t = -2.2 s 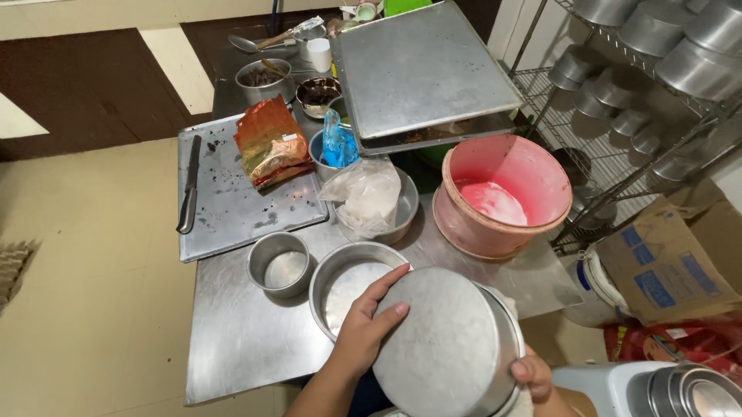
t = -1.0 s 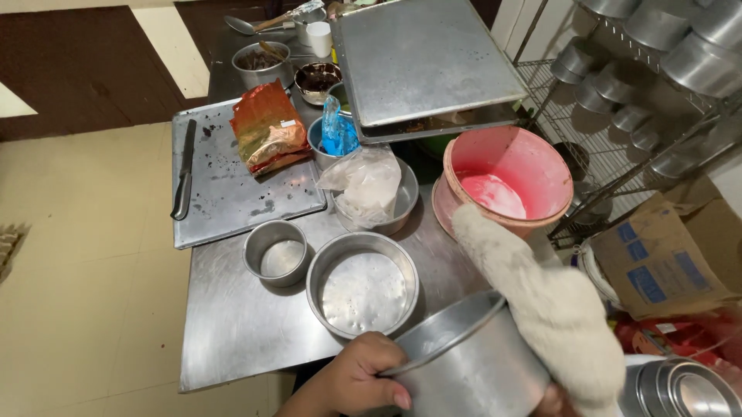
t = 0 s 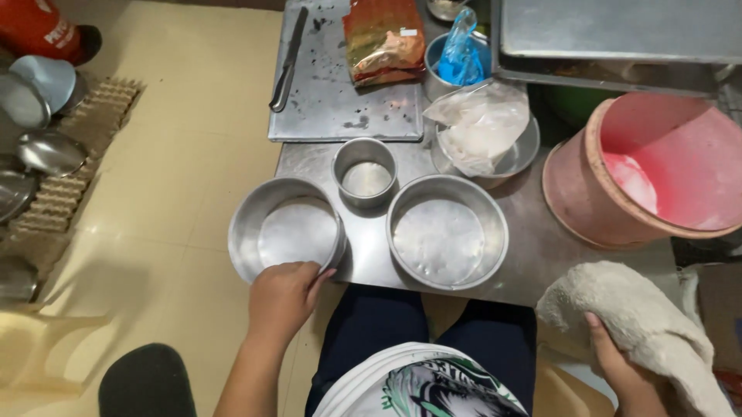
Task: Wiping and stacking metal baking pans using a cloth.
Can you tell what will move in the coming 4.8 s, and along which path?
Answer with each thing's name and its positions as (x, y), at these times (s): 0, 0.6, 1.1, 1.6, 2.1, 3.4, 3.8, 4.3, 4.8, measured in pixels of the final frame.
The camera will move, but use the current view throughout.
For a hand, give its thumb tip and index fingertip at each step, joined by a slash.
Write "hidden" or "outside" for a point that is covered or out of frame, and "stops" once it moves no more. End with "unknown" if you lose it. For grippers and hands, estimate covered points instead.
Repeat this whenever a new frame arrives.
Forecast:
medium round metal pan: (286, 233) (306, 232) (304, 226) stops
small round metal pan: (364, 171) (364, 171) (364, 171) (364, 171) (364, 171) (366, 158) (288, 174) (306, 215) (311, 214)
beige cloth: (632, 324) (593, 321) (567, 306) (560, 299) (559, 304) (553, 300) (552, 301) (554, 300) (622, 322)
left hand: (330, 268)/(311, 280) (344, 265)/(327, 271) (395, 287)/(379, 293) (399, 267)/(389, 272) (399, 268)/(386, 273) (365, 186)/(364, 183) (296, 218)/(292, 215) (310, 249)/(308, 243) (346, 236)/(345, 214)
right hand: (593, 316)/(613, 289) (550, 310)/(555, 293) (530, 298)/(538, 286) (523, 297)/(529, 282) (518, 298)/(529, 283) (515, 292)/(524, 279) (514, 295)/(525, 280) (521, 296)/(530, 279) (596, 338)/(620, 305)

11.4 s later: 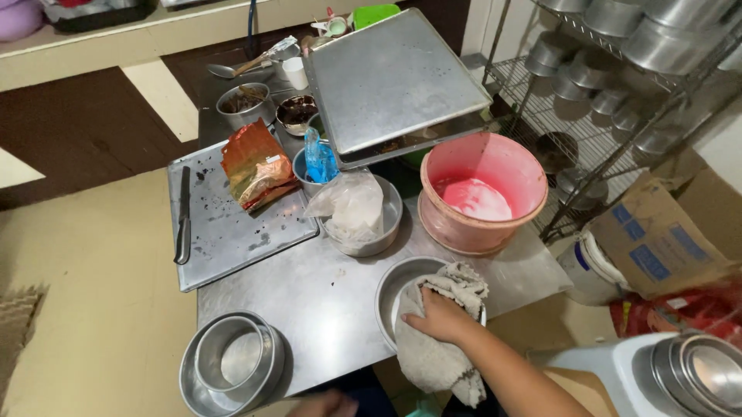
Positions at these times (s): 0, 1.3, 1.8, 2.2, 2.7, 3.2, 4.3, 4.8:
large round metal pan: (420, 301) (414, 288) (404, 298) (414, 302) (409, 287) (390, 291) (412, 296) (418, 299)
beige cloth: (441, 336) (434, 313) (421, 381) (465, 349) (427, 344) (483, 323) (425, 323) (432, 351)
left hand: (344, 402)/(343, 385) (399, 323)/(394, 290) (396, 340)/(360, 299) (407, 351)/(360, 302) (403, 341)/(357, 284) (377, 329)/(333, 296) (412, 350)/(359, 299) (424, 349)/(375, 295)
right hand: (403, 318)/(423, 291) (412, 333)/(401, 313) (392, 321)/(386, 298) (405, 326)/(401, 297) (432, 322)/(428, 297) (526, 309)/(494, 292) (406, 337)/(399, 303) (416, 354)/(406, 332)

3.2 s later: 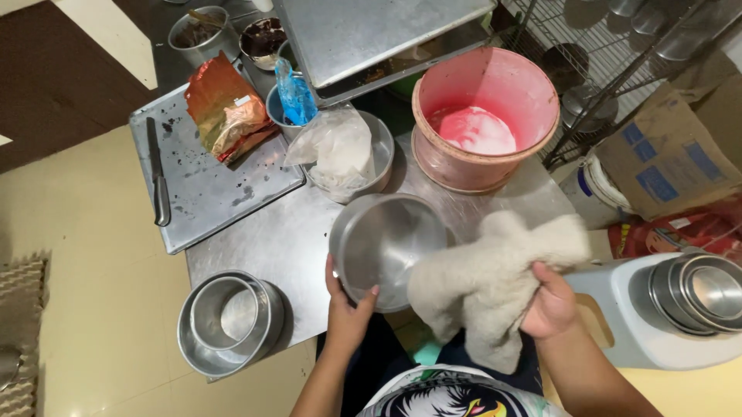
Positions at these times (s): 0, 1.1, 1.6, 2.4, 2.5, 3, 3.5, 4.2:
large round metal pan: (388, 250) (412, 254) (419, 257) (403, 256) (407, 257) (440, 298) (358, 271) (409, 271)
beige cloth: (489, 281) (427, 280) (434, 307) (456, 292) (464, 282) (495, 354) (487, 268) (392, 289)
left hand: (375, 290)/(328, 257) (412, 311)/(353, 261) (424, 311)/(370, 257) (371, 301)/(376, 278) (353, 290)/(371, 273) (356, 290)/(375, 285) (324, 290)/(340, 295) (383, 291)/(384, 292)
right hand: (538, 267)/(502, 248) (406, 294)/(399, 260) (417, 310)/(407, 288) (439, 311)/(426, 289) (443, 314)/(438, 286) (500, 245)/(470, 245) (543, 239)/(500, 221) (408, 355)/(399, 306)

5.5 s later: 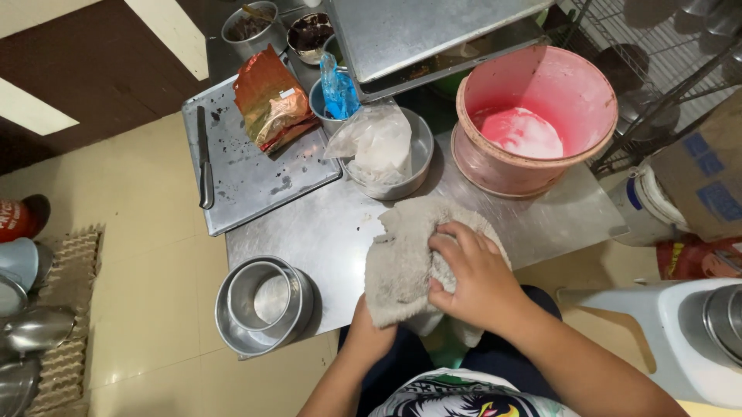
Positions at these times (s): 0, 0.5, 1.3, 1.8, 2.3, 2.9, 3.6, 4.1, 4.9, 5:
large round metal pan: (431, 272) (433, 266) (434, 266) (407, 247) (395, 243) (426, 279) (452, 305) (478, 332) (441, 267) (441, 249)
beige cloth: (417, 255) (419, 254) (473, 215) (433, 282) (464, 293) (437, 270) (426, 256) (489, 247) (506, 344) (504, 332)
left hand: (404, 304)/(406, 276) (412, 295)/(399, 254) (397, 310)/(404, 302) (382, 276)/(394, 289) (320, 280)/(361, 244) (417, 291)/(423, 293) (444, 294)/(441, 258) (437, 385)/(414, 365) (366, 301)/(400, 274) (377, 298)/(402, 269)
right hand: (433, 286)/(432, 244) (424, 298)/(424, 261) (485, 247)/(465, 247) (429, 331)/(419, 297) (419, 336)/(407, 299) (446, 308)/(438, 266) (437, 285)/(436, 237) (516, 248)/(468, 216) (500, 256)/(473, 237) (498, 258)/(472, 239)

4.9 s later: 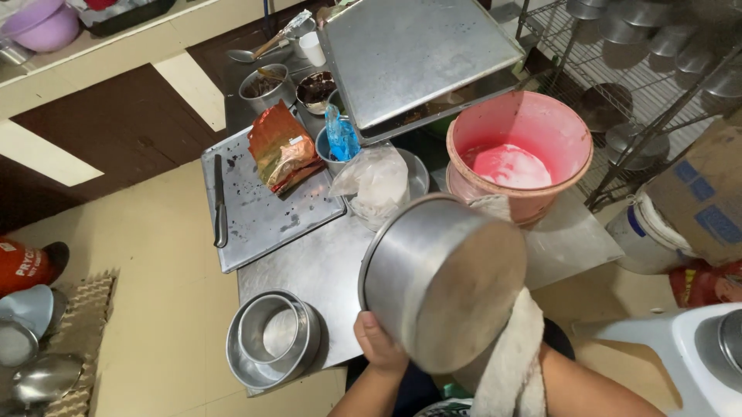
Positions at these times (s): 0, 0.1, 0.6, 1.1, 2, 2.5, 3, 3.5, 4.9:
large round metal pan: (443, 281) (443, 267) (460, 347) (451, 345) (453, 357) (425, 298) (448, 303) (407, 276) (412, 241)
beige cloth: (510, 359) (507, 347) (462, 320) (523, 287) (473, 319) (503, 371) (528, 254) (454, 258) (440, 290)
left hand: (374, 314)/(406, 291) (385, 314)/(408, 288) (419, 319)/(414, 326) (346, 297)/(367, 324) (390, 303)/(394, 324) (332, 294)/(377, 274) (365, 321)/(408, 297) (371, 306)/(395, 287) (349, 303)/(381, 264)
right hand: (499, 274)/(473, 257) (497, 275)/(473, 259) (471, 297)/(463, 282) (516, 282)/(494, 266) (494, 308)/(489, 278) (529, 283)/(503, 256) (528, 266)/(498, 249) (450, 311)/(451, 265) (454, 340)/(440, 320)

